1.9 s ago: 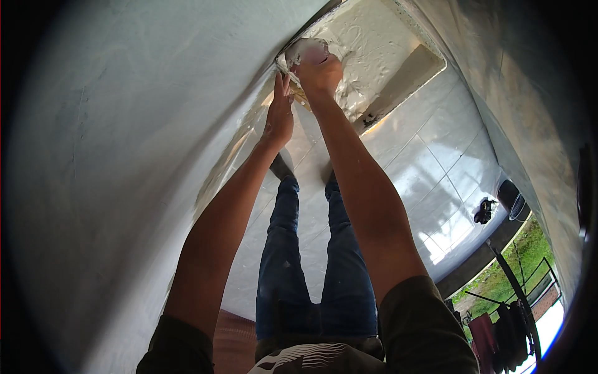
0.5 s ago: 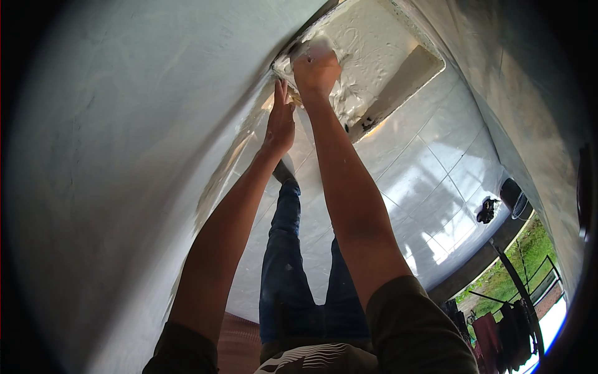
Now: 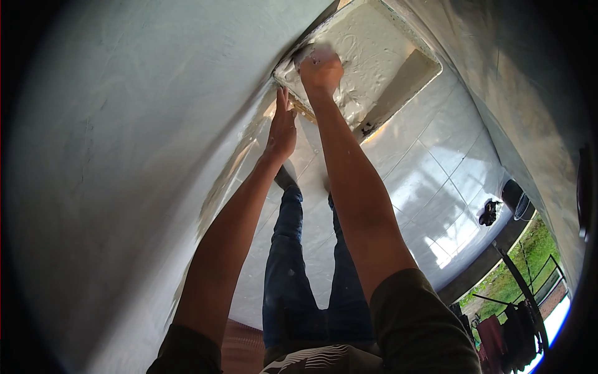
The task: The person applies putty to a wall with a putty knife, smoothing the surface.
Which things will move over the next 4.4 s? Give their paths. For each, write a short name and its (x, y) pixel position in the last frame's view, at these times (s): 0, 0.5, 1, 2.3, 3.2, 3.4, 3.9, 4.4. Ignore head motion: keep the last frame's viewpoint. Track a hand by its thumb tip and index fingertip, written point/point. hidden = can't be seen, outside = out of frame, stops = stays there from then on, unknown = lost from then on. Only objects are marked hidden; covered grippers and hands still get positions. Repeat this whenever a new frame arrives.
pink plastic putty knife: (314, 53) (327, 39) (344, 41) (312, 68) (324, 60) (349, 37) (433, 43) hidden
right hand: (311, 59)/(317, 60) (325, 45)/(329, 47) (338, 50)/(342, 49) (307, 76)/(306, 73) (317, 65)/(320, 58) (343, 43)/(348, 38) (432, 59)/(436, 48) unknown

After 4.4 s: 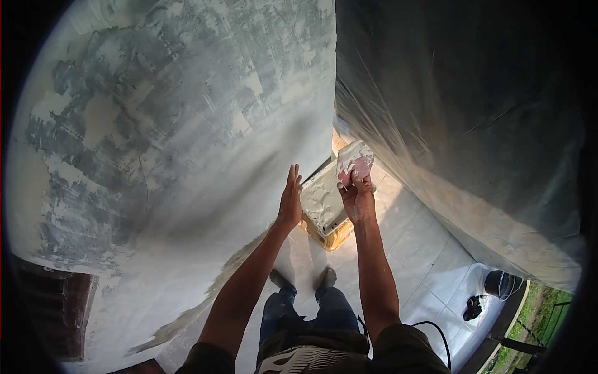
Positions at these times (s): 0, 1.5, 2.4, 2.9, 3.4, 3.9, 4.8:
pink plastic putty knife: (355, 163) (26, 185) (49, 190) (81, 199) (83, 193) (85, 182) (41, 153)
right hand: (354, 172)/(356, 162) (49, 199)/(24, 197) (71, 203)/(44, 202) (102, 212)/(75, 205) (105, 207)/(77, 202) (106, 197)/(79, 191) (62, 175)/(39, 162)

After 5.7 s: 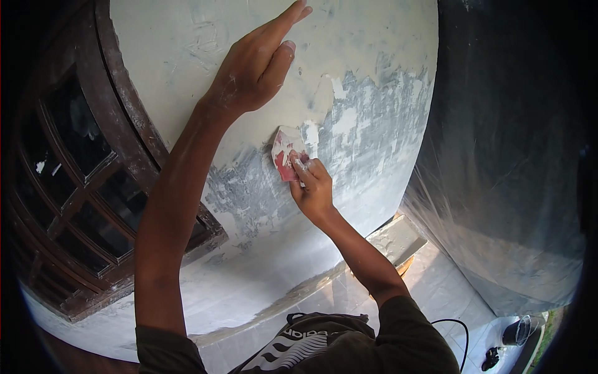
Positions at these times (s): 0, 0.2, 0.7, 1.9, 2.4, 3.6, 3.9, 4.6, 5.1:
pink plastic putty knife: (289, 152) (307, 110) (290, 132) (307, 142) (294, 156) (319, 106) (307, 146) (303, 147) (292, 161)
left hand: (286, 42)/(290, 5) (285, 37)/(293, 1) (275, 37)/outside (296, 42)/(307, 6) (303, 41)/(318, 6) (301, 44)/(316, 6) (302, 44)/(320, 7) (305, 48)/(320, 14) (302, 48)/(316, 15)
right hand: (294, 174)/(291, 153) (308, 136)/(311, 112) (293, 159)/(291, 136) (312, 162)/(311, 141) (301, 176)/(298, 154) (320, 128)/(320, 104) (310, 170)/(307, 146) (305, 169)/(303, 147) (299, 183)/(291, 161)

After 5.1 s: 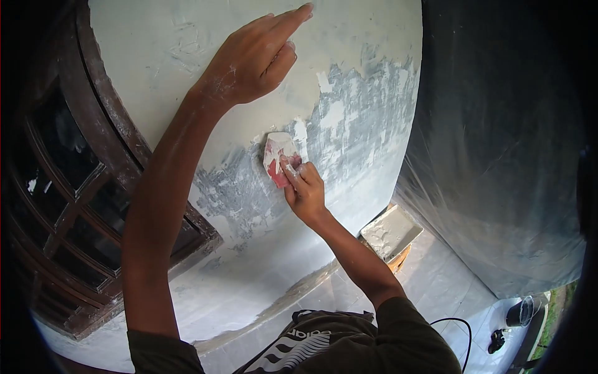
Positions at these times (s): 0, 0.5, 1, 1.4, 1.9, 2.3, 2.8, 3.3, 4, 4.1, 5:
pink plastic putty knife: (281, 159) (275, 164) (289, 140) (300, 103) (304, 97) (301, 114) (291, 133) (278, 152) (308, 94) (293, 115) (309, 118)
left hand: (283, 44)/(297, 9) (295, 48)/(306, 23) (296, 45)/(303, 21) (289, 46)/(295, 24) (297, 45)/(304, 26) (287, 42)/(300, 25) (283, 46)/(297, 28) (285, 45)/(298, 26) (297, 44)/(312, 26) (300, 44)/(314, 26) (297, 48)/(310, 31)
right hand: (289, 180)/(280, 159) (283, 185)/(273, 164) (291, 163)/(290, 140) (302, 126)/(304, 103) (306, 123)/(307, 98) (302, 139)/(304, 113) (296, 159)/(292, 133) (285, 174)/(279, 151) (308, 120)/(310, 97) (297, 136)/(297, 113) (310, 141)/(313, 118)

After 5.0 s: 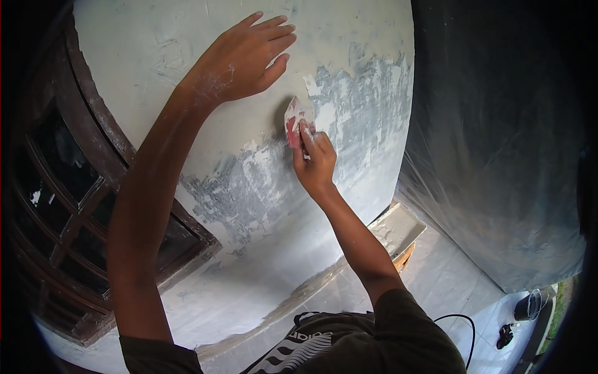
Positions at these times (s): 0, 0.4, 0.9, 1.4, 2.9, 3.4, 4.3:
pink plastic putty knife: (297, 122) (265, 180) (268, 174) (264, 167) (414, 198) (420, 205) (377, 251)
left hand: (276, 55)/(288, 36) (279, 56)/(291, 38) (280, 59)/(292, 39) (285, 61)/(296, 41) (377, 171)/(380, 157) (395, 194)/(394, 186) (365, 245)/(367, 238)
right hand: (299, 145)/(300, 123) (272, 195)/(268, 175) (271, 197)/(268, 177) (267, 192)/(263, 173) (417, 206)/(414, 199) (422, 211)/(419, 208) (378, 255)/(377, 254)

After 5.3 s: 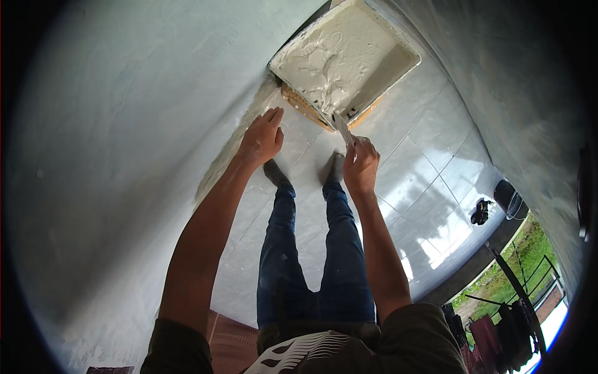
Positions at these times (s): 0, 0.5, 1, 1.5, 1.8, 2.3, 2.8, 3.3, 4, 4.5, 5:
pink plastic putty knife: (344, 132) (321, 94) (310, 92) (320, 96) (319, 87) (306, 88) (298, 64) (299, 52) (323, 60) (316, 88) (312, 89)
right hand: (349, 145)/(347, 139) (336, 103)/(333, 102) (323, 100)/(320, 96) (335, 99)/(333, 98) (332, 90)/(331, 89) (322, 93)/(317, 89) (309, 70)/(307, 67) (306, 59)/(307, 59) (328, 69)/(330, 68) (327, 93)/(329, 92) (322, 94)/(324, 95)

